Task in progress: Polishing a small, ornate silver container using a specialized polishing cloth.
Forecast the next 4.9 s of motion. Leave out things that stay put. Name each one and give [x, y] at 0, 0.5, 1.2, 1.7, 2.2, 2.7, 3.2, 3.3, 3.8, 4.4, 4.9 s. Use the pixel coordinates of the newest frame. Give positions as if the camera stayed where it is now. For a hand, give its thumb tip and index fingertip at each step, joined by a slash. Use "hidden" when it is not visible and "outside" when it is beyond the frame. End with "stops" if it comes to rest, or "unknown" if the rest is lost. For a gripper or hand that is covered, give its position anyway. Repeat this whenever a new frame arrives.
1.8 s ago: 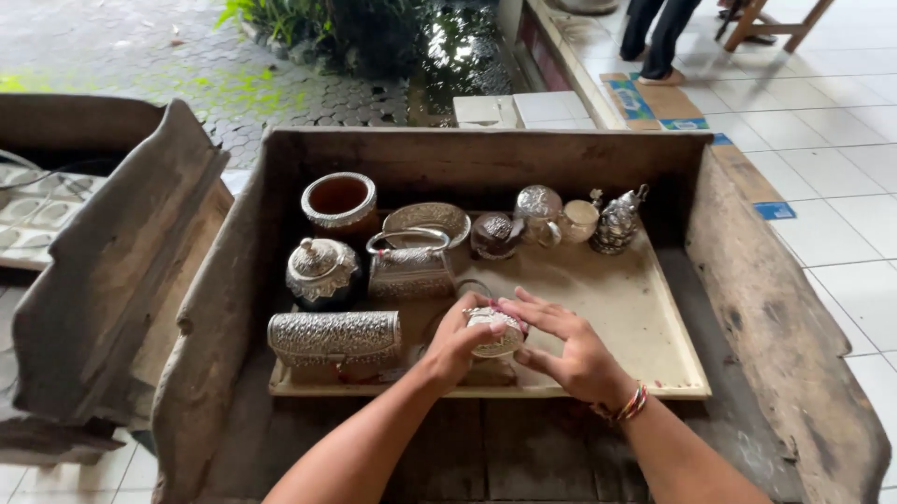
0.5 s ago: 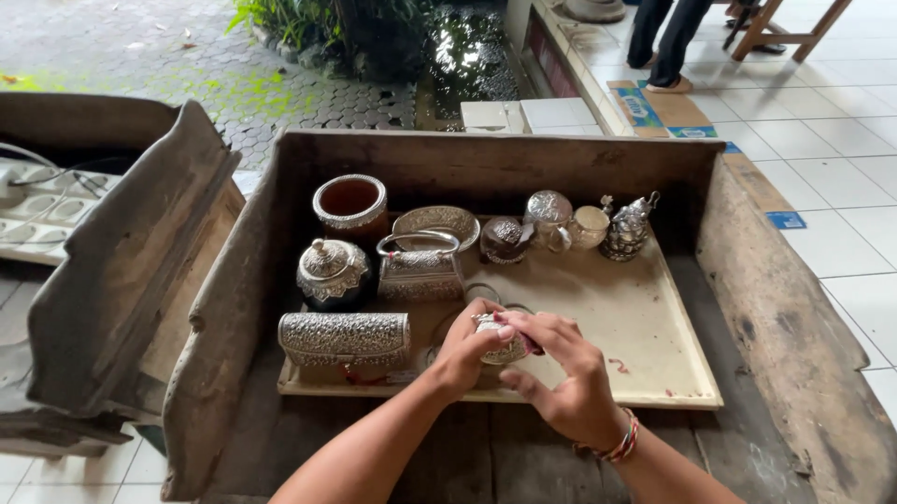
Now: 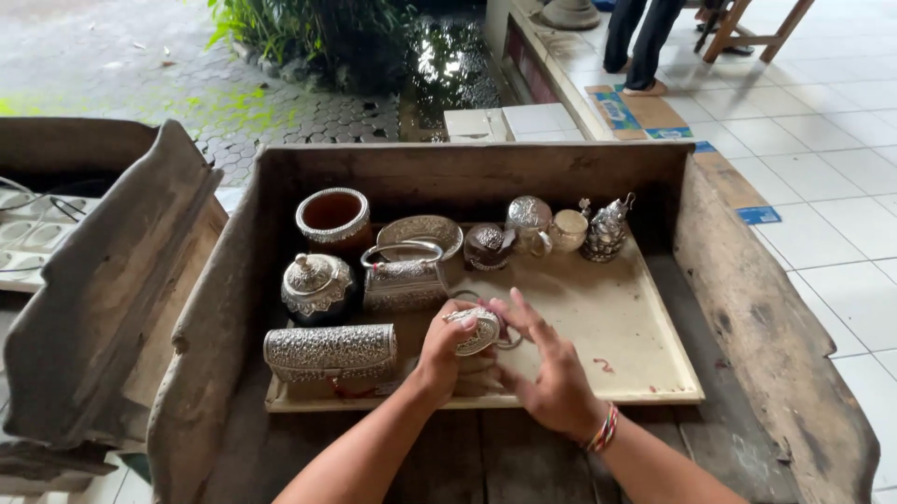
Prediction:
small maroon polishing cloth: [496, 318] [492, 317] [495, 315] [492, 320] [487, 306] [480, 305] [494, 313] [497, 316] [488, 314] [489, 306] [495, 322]
right hand: [490, 367]/[516, 292] [489, 370]/[493, 306] [491, 360]/[492, 302] [485, 386]/[491, 308] [490, 366]/[489, 302] [488, 379]/[488, 303] [497, 371]/[492, 305] [495, 372]/[492, 303] [497, 399]/[495, 312] [492, 385]/[495, 307] [496, 387]/[493, 310]

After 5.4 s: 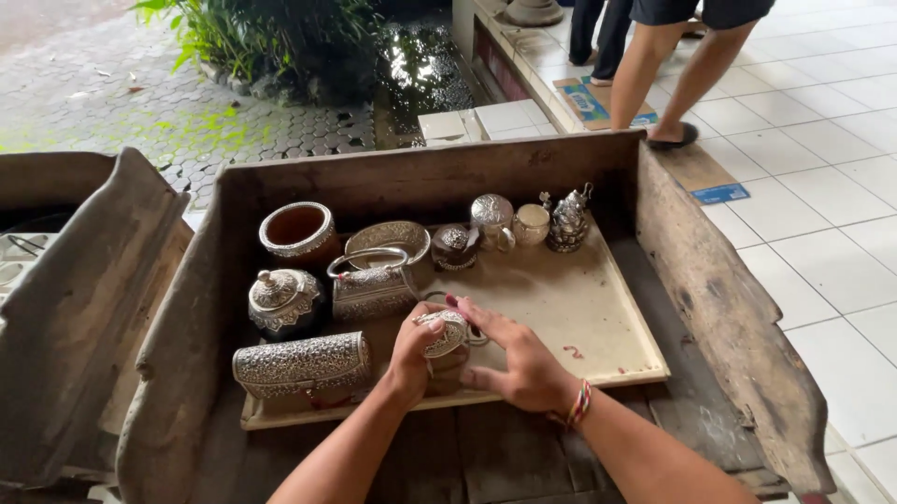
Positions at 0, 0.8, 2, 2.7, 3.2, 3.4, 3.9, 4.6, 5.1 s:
small maroon polishing cloth: [453, 302] [454, 317] [468, 332] [466, 331] [454, 335] [461, 317] [466, 327] [464, 322] [447, 327]
left hand: [435, 319]/[450, 310] [440, 320]/[453, 330] [441, 331]/[454, 317] [448, 338]/[456, 320] [446, 342]/[454, 311] [450, 347]/[455, 315] [451, 341]/[456, 311] [457, 348]/[461, 318] [454, 343]/[458, 323]
right hand: [454, 377]/[453, 303] [456, 384]/[452, 306] [461, 376]/[454, 319] [463, 373]/[473, 289] [463, 399]/[448, 333] [489, 339]/[455, 311] [476, 349]/[454, 319] [482, 343]/[457, 313] [485, 369]/[450, 326]

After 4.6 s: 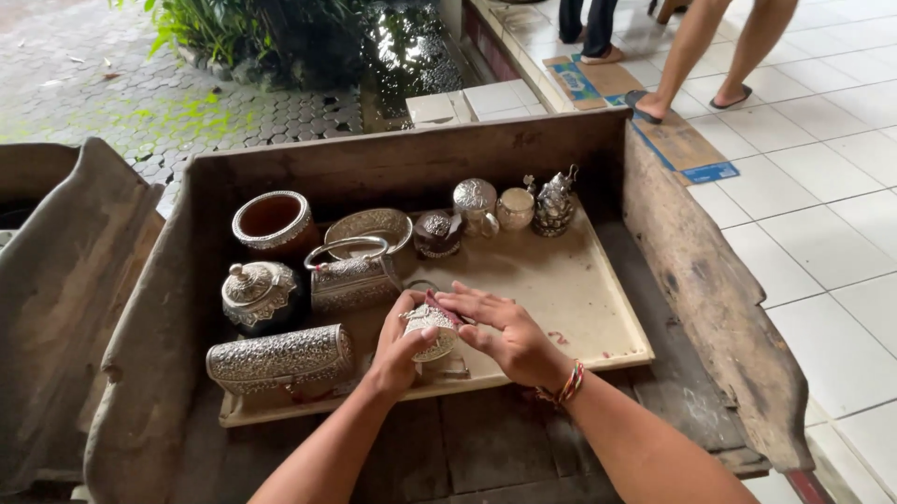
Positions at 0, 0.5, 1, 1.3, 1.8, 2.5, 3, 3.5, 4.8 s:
small maroon polishing cloth: [444, 309] [425, 315] [445, 312] [442, 314] [439, 330] [444, 321] [442, 310] [443, 317] [447, 315]
right hand: [462, 331]/[438, 301] [464, 358]/[429, 315] [460, 336]/[440, 302] [457, 346]/[438, 301] [462, 370]/[427, 318] [475, 344]/[433, 310] [464, 340]/[437, 303] [468, 336]/[437, 311] [469, 339]/[443, 306]

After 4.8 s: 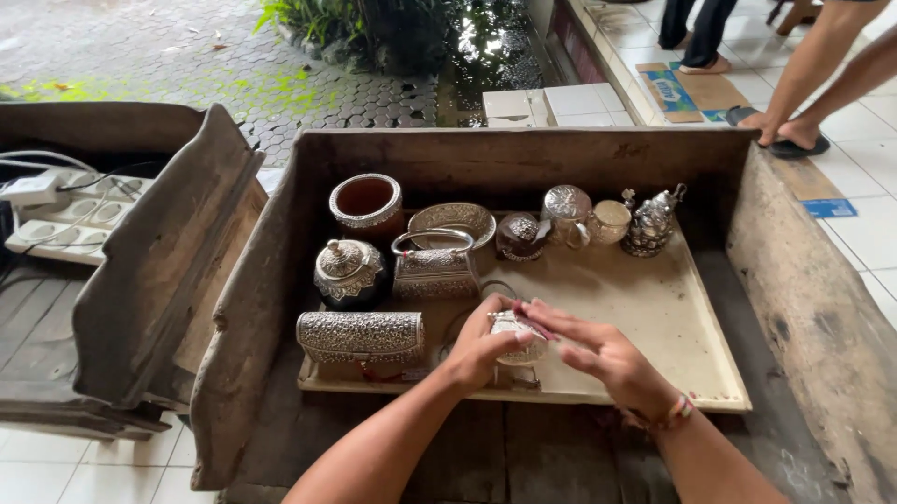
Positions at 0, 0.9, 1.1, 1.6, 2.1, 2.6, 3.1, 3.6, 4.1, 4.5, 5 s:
small maroon polishing cloth: [533, 322] [531, 324] [533, 337] [530, 324] [529, 321] [535, 333] [519, 332] [526, 317] [566, 312] [554, 316] [550, 313]
left hand: [526, 338]/[524, 314] [522, 339]/[521, 317] [524, 344]/[525, 325] [524, 340]/[522, 318] [526, 339]/[522, 320] [530, 341]/[524, 320] [539, 352]/[529, 326] [542, 356]/[524, 321] [559, 385]/[535, 300] [556, 380]/[533, 301] [547, 386]/[536, 301]
right hand: [555, 351]/[527, 312] [546, 361]/[523, 312] [567, 384]/[526, 330] [546, 371]/[524, 316] [549, 351]/[524, 313] [563, 363]/[524, 323] [555, 372]/[513, 333] [549, 333]/[520, 309] [568, 305]/[560, 294] [568, 312]/[562, 297] [549, 326]/[549, 314]

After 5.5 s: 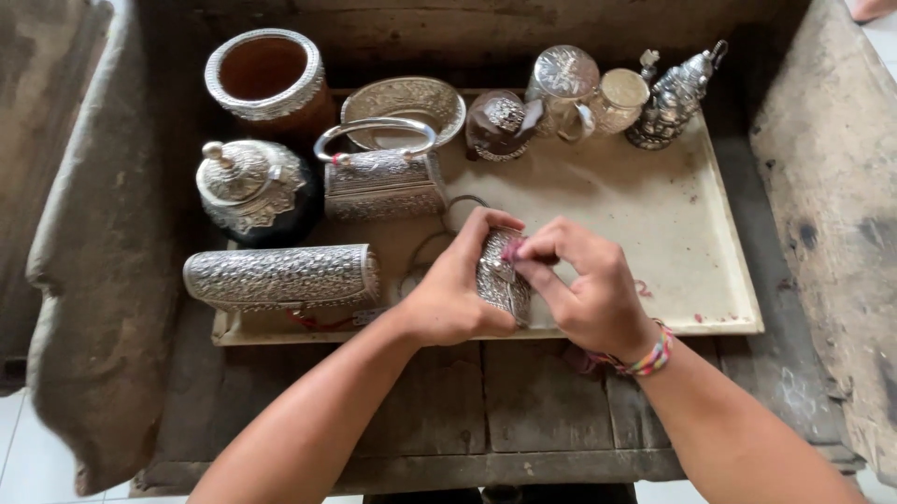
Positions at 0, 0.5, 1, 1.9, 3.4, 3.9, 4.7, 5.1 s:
small maroon polishing cloth: [513, 252] [512, 256] [503, 281] [503, 285] [513, 257] [551, 228] [494, 253] [524, 253]
left hand: [506, 318]/[517, 229] [504, 321]/[519, 237] [502, 319]/[516, 236] [498, 319]/[512, 236] [521, 318]/[508, 226] [523, 313]/[508, 222] [535, 318]/[518, 221] [542, 321]/[510, 219]
right hand: [514, 257]/[514, 259] [519, 262]/[517, 264] [504, 286]/[506, 288] [511, 280]/[512, 284] [517, 259]/[514, 263] [556, 224]/[555, 230] [510, 250]/[505, 255] [528, 245]/[520, 246]

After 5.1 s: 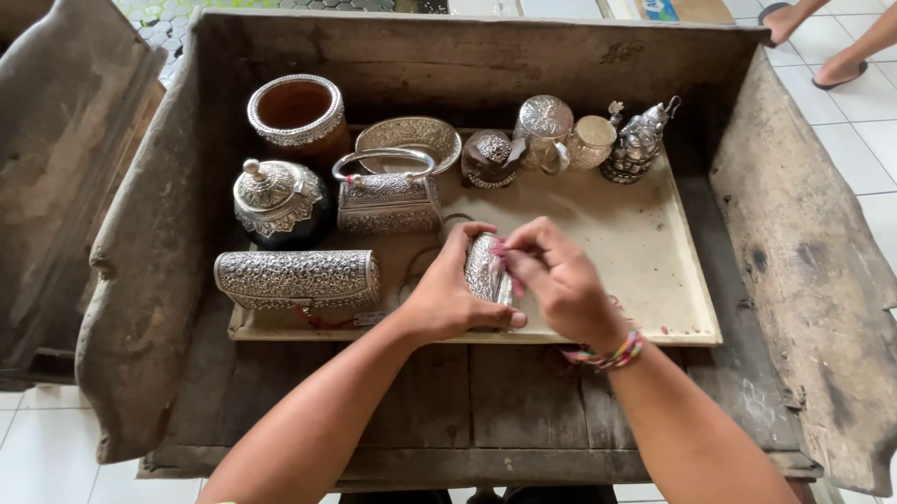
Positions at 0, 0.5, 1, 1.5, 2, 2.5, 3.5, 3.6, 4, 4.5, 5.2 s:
small maroon polishing cloth: [505, 260] [522, 277] [477, 276] [481, 263] [493, 245] [482, 267] [477, 275] [496, 239] [489, 243] [470, 280] [478, 271]
left hand: [520, 321]/[495, 234] [470, 272]/[474, 209] [471, 251]/[486, 229] [467, 257]/[484, 232] [469, 255]/[488, 228] [463, 253]/[481, 226] [463, 258]/[482, 229] [469, 257]/[488, 229] [468, 251]/[487, 226] [469, 254]/[487, 231] [476, 257]/[493, 235]
right hand: [508, 254]/[501, 254] [533, 272]/[526, 277] [489, 288]/[487, 285] [483, 279]/[479, 283] [501, 246]/[502, 251] [475, 275]/[479, 279] [481, 280]/[480, 289] [506, 240]/[507, 250] [496, 245]/[498, 249] [475, 287]/[481, 298] [485, 283]/[485, 283]

